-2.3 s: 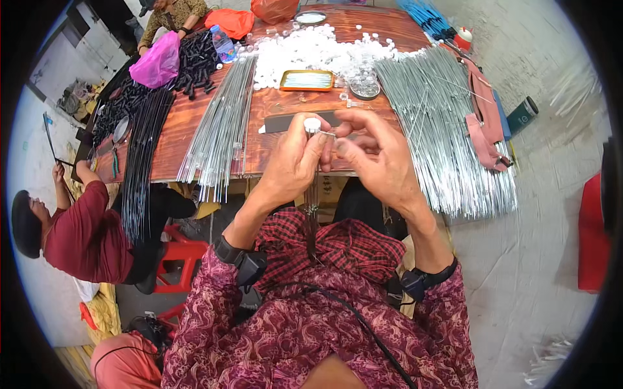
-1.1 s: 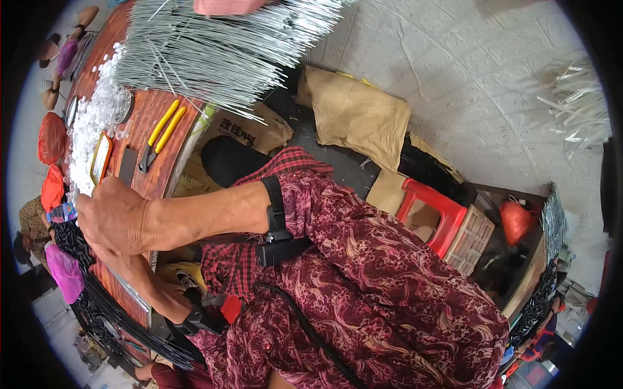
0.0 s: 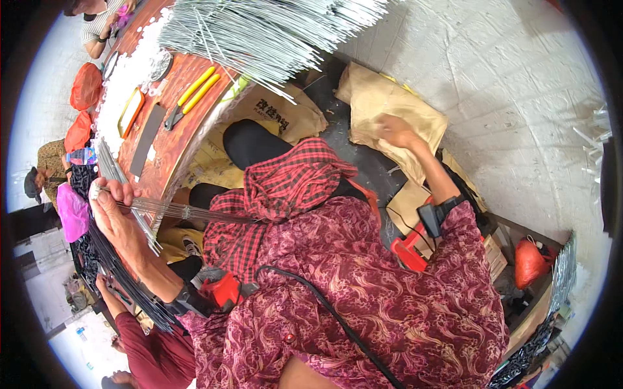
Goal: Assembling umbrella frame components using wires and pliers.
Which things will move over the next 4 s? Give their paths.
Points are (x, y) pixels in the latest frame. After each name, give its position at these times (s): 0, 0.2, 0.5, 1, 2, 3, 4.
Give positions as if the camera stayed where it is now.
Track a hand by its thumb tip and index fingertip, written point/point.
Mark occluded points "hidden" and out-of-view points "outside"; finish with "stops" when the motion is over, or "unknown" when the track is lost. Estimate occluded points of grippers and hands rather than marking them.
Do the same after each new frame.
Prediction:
umbrella rib frame with white hub: (175, 210) (180, 223) (186, 218) (175, 226) (159, 225) (166, 232) (145, 229)
tan sack: (391, 115) (387, 117) (394, 123) (382, 119) (371, 118) (373, 145) (382, 127)
left hand: (101, 192)/(106, 178) (97, 207)/(103, 192) (104, 198)/(110, 186) (115, 175)/(126, 166) (114, 196)/(117, 189) (105, 222)/(109, 210) (111, 211)/(115, 201)
right hand: (375, 133)/(376, 120) (425, 126)/(439, 122) (421, 138)/(429, 136) (410, 125)/(415, 125) (238, 59)/(237, 51) (405, 164)/(410, 165) (412, 145)/(416, 148)

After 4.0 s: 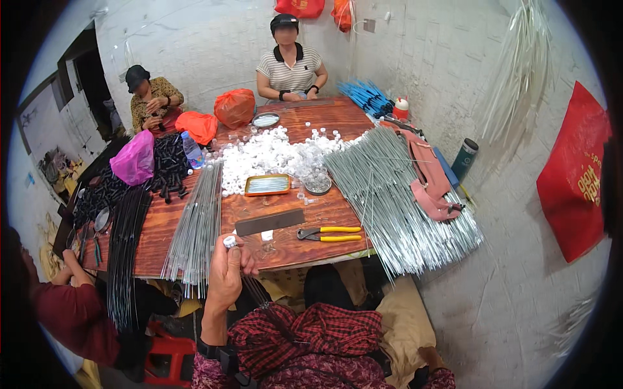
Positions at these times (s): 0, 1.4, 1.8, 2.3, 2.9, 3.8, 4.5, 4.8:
umbrella rib frame with white hub: (253, 288) (248, 300) (253, 306) (254, 306) (260, 300) (259, 290) (271, 294) (268, 297)
yellow-handled pliers: (329, 233) (329, 233) (329, 233) (327, 234) (324, 234) (314, 238) (326, 226) (310, 228)
tan sack: (405, 326) (392, 326) stops
left hand: (237, 247)/(243, 244) (221, 257)/(231, 254) (238, 255)/(243, 249) (248, 260)/(254, 253) (249, 256)/(254, 250) (253, 243)/(261, 226) (267, 243)/(274, 233) (270, 245)/(274, 236)
right hand: (420, 347)/(421, 350) (414, 189)/(411, 179) (361, 216)/(355, 211) (266, 265)/(261, 250) (324, 239)/(326, 223) (308, 244)/(318, 253) (336, 234)/(342, 231) (329, 235)/(326, 228)

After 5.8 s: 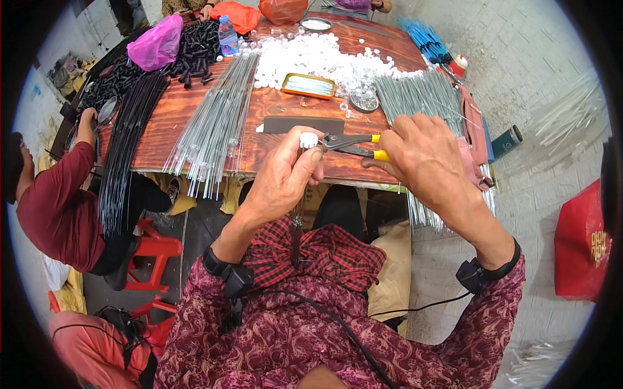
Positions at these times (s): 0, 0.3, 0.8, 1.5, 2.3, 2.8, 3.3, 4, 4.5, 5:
yellow-handled pliers: (368, 146) (368, 191) (370, 180) (373, 187) (359, 181) (366, 159) (360, 161) (363, 170) (360, 171) (355, 176)
left hand: (317, 151)/(323, 144) (319, 157)/(332, 141) (315, 166)/(326, 147) (320, 156)/(329, 141) (314, 153)/(324, 135) (316, 145)/(327, 129) (313, 145)/(325, 131) (315, 149)/(325, 135) (311, 148)/(325, 134) (299, 146)/(324, 135)
right hand: (387, 156)/(394, 147) (367, 166)/(384, 210) (363, 215)/(367, 194) (379, 169)/(360, 222) (377, 182)/(369, 201) (385, 193)/(390, 146) (376, 187)/(385, 169) (378, 184)/(367, 191) (379, 189)/(360, 182) (367, 192)/(352, 195)

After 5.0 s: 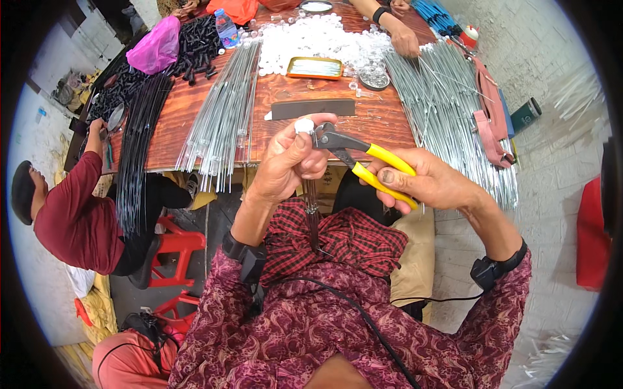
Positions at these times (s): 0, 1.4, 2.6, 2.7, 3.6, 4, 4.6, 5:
umbrella rib frame with white hub: (311, 198) (308, 198) (319, 198) (320, 195) (303, 181) (307, 188) (304, 207) (295, 209)
yellow-handled pliers: (364, 160) (376, 151) (366, 144) (362, 147) (353, 129) (356, 130) (366, 133) (366, 133)
left hand: (303, 132)/(332, 118) (293, 128)/(327, 114) (322, 128)/(333, 122) (316, 125)/(327, 119) (278, 117)/(299, 114) (288, 120)/(305, 124) (263, 124)/(310, 125) (240, 138)/(296, 137)
right hand: (380, 176)/(365, 179) (387, 163)/(379, 171) (379, 159)/(382, 149) (371, 162)/(375, 151) (359, 143)/(372, 128) (370, 148)/(378, 128) (354, 182)/(349, 166) (295, 214)/(291, 209)

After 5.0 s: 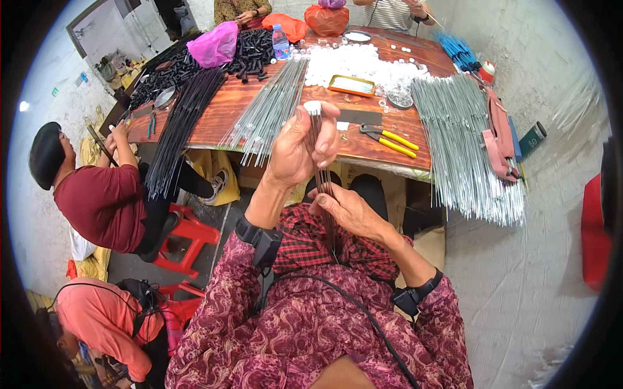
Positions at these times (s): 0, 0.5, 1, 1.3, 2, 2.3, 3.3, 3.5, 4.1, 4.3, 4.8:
umbrella rib frame with white hub: (323, 183) (284, 154) (407, 195) (375, 203) (352, 178) (354, 176) (342, 177) (342, 180) stops
left hand: (294, 103)/(337, 111) (169, 63)/(179, 60) (287, 129)/(292, 133) (319, 225)/(317, 239) (353, 168)/(348, 132) (349, 168)/(345, 130) (340, 163)/(344, 136) (338, 170)/(337, 131) (334, 170)/(333, 141) (335, 166)/(332, 146) (333, 165)/(336, 151)
right hand: (321, 196)/(317, 195) (367, 178)/(362, 165) (397, 196)/(401, 181) (375, 194)/(383, 202) (346, 201)/(354, 187) (362, 166)/(359, 163) (356, 156)/(348, 160) (355, 159)/(346, 163) stops

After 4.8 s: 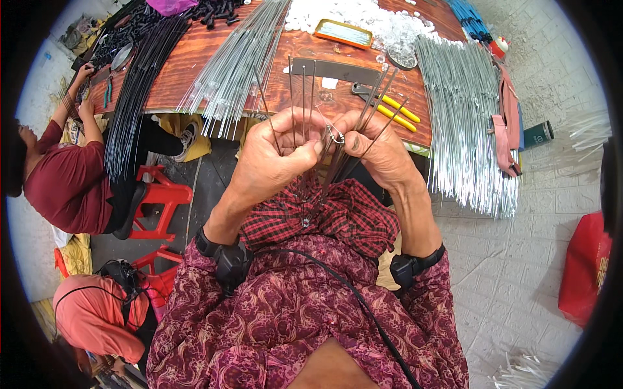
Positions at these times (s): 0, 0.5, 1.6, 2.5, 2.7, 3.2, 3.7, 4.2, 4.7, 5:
umbrella rib frame with white hub: (326, 163) (313, 157) (320, 163) (334, 172) (336, 170) (334, 168) (329, 167) (330, 160) (323, 162) (321, 162)
left hand: (320, 143)/(325, 125) (302, 145)/(303, 132) (292, 181)/(320, 137) (325, 156)/(330, 149) (326, 153)/(331, 147) (328, 139)/(337, 115) (325, 153)/(329, 136) (313, 141)/(311, 131) (315, 147)/(316, 118) (316, 143)/(315, 129)
right hand: (346, 138)/(334, 138) (333, 129)/(322, 127) (371, 125)/(327, 134) (367, 145)/(344, 145) (368, 143)/(345, 145) (365, 138)/(346, 144) (357, 136)/(340, 138) (327, 147)/(321, 137) (324, 149)/(320, 142) (323, 156)/(321, 144)

